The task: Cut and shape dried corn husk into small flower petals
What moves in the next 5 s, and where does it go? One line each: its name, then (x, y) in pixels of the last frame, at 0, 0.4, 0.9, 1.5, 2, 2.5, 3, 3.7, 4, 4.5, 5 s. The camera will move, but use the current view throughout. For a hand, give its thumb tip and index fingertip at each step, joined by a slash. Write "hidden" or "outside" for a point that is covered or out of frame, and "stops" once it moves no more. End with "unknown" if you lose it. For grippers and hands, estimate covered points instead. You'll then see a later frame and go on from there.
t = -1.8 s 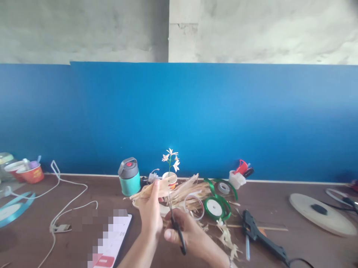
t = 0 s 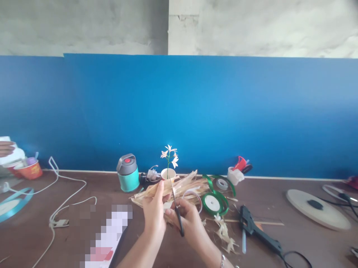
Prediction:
black-handled scissors: (176, 206) (176, 208) (178, 206) (186, 203) (200, 187) (197, 192) (194, 193) (198, 190) (198, 200) (197, 229) (187, 242)
dried corn husk piece: (162, 188) (162, 189) (163, 190) (179, 197) (181, 188) (182, 190) (180, 190) (182, 192) (180, 201) (171, 217) (169, 218)
left hand: (164, 181)/(164, 183) (164, 180)/(163, 183) (168, 182)/(168, 182) (182, 191)/(180, 183) (187, 192)/(185, 190) (185, 189)/(179, 194) (181, 188)/(177, 195) (184, 192)/(178, 194) (192, 201)/(192, 199) (175, 205)/(175, 211) (170, 206)/(170, 217)
right hand: (165, 211)/(171, 214) (164, 211)/(172, 216) (167, 208)/(173, 213) (185, 197)/(179, 202) (188, 192)/(193, 188) (188, 196)/(190, 190) (181, 199)/(187, 188) (188, 195)/(193, 188) (188, 209)/(191, 202) (186, 232)/(189, 228) (176, 248)/(179, 247)

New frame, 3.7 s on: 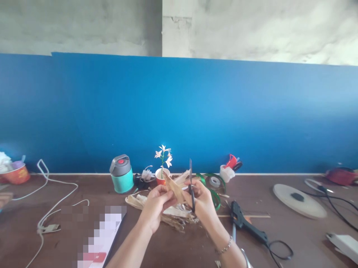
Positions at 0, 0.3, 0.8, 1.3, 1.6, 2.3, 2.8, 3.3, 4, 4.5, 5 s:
black-handled scissors: (191, 188) (191, 197) (190, 225) (181, 238) (181, 240) (181, 240) (182, 239) (182, 239) (183, 240) (183, 241) (185, 241)
dried corn husk piece: (176, 190) (174, 199) (165, 215) (163, 216) stops
left hand: (178, 190)/(171, 192) (185, 198)/(186, 196) (169, 203)/(169, 209) (165, 205)/(164, 215) (166, 205)/(166, 217) (166, 206)/(165, 217) (166, 204)/(167, 213) (166, 204)/(165, 214) (165, 202)/(163, 218) (165, 201)/(163, 219) (166, 202)/(166, 217)
right hand: (181, 193)/(187, 186) (181, 206)/(185, 199) (179, 228)/(183, 224) (170, 245)/(174, 244) (170, 246)/(175, 245) (170, 245)/(175, 246) (170, 243)/(176, 244) (169, 243)/(177, 246) (170, 246)/(178, 248) (172, 248)/(179, 249) (176, 251)/(181, 250)

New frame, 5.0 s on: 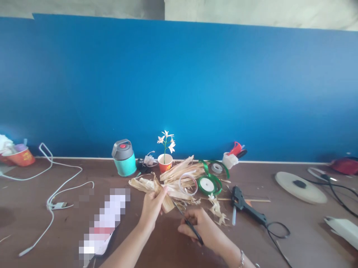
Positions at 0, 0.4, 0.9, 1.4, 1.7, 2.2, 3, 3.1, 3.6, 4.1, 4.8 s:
right hand: (178, 228)/(182, 228) (180, 231)/(184, 230) (183, 234)/(187, 232) (185, 232)/(188, 230) (184, 235)/(187, 232) (182, 233)/(185, 230) (181, 232)/(186, 230) stops

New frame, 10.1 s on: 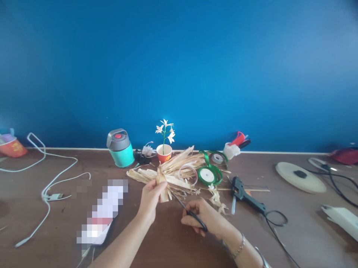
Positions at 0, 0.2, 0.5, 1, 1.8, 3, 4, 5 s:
black-handled scissors: (188, 211) (188, 212) (189, 212) (191, 213) (192, 203) (188, 205) stops
dried corn husk piece: (163, 189) (164, 189) (163, 189) (164, 189) (174, 196) (168, 189) stops
left hand: (169, 182)/(168, 185) (169, 181)/(168, 184) (169, 182)/(168, 184) (169, 183)/(168, 187) (181, 191)/(178, 193) (172, 183)/(170, 189) (174, 184)/(171, 190) (172, 182)/(171, 192)
right hand: (180, 221)/(185, 220) (181, 221)/(186, 222) (182, 221)/(186, 221) (184, 223)/(188, 221) (179, 209)/(185, 197) (179, 210)/(180, 208) (179, 213)/(180, 213) (177, 213)/(182, 214)

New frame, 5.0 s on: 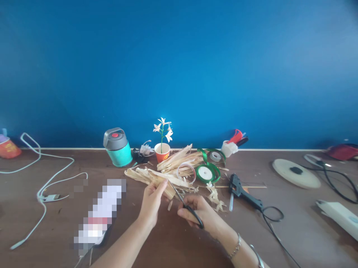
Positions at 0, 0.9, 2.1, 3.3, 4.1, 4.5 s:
black-handled scissors: (185, 205) (186, 206) (187, 209) stops
right hand: (175, 211)/(181, 212) (176, 214)/(182, 215) (181, 220)/(185, 219) stops

